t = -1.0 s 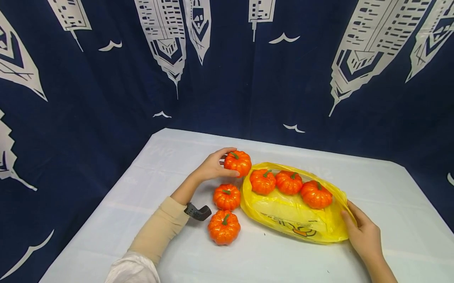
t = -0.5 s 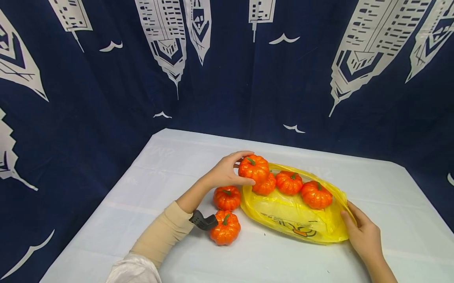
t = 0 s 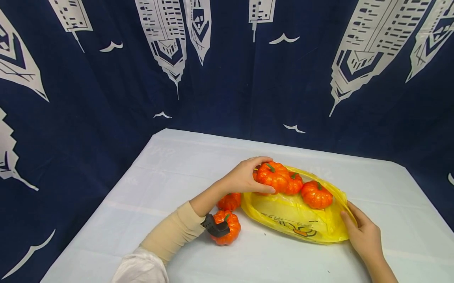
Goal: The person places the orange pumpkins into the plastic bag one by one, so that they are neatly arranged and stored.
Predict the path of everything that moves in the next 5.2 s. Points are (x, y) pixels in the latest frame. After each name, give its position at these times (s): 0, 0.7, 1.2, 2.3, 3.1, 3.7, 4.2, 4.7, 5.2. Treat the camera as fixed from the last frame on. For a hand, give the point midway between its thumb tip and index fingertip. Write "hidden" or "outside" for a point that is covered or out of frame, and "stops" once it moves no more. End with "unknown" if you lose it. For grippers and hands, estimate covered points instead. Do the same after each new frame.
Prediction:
orange pumpkin: (272, 177) (300, 194) (316, 210) (325, 219) (328, 219) (328, 219) stops
left hand: (279, 175) (308, 192) (322, 207) (330, 218) (333, 220) (334, 219) (332, 214) (315, 204) (276, 182)

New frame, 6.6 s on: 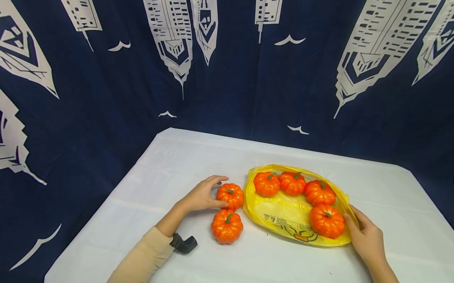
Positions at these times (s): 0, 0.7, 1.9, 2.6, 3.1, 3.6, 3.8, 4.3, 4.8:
orange pumpkin: (230, 197) (230, 196) (249, 182) (274, 191) (291, 198) (299, 206) (300, 206) (298, 210) (297, 210)
left hand: (234, 192) (233, 194) (252, 180) (277, 187) (293, 194) (303, 204) (302, 204) (300, 207) (299, 208)

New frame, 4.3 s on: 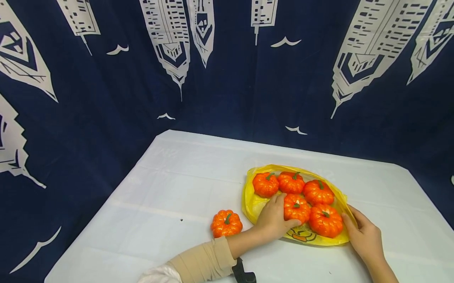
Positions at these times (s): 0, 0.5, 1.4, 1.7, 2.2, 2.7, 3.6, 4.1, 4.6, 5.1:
orange pumpkin: (226, 225) (226, 225) (226, 225) (226, 225) (226, 225) (226, 225) (226, 225) (229, 223) (246, 209) (264, 199)
left hand: (298, 207) (297, 208) (297, 204) (293, 204) (278, 207) (257, 206) (240, 222) (242, 223) (259, 209) (277, 201)

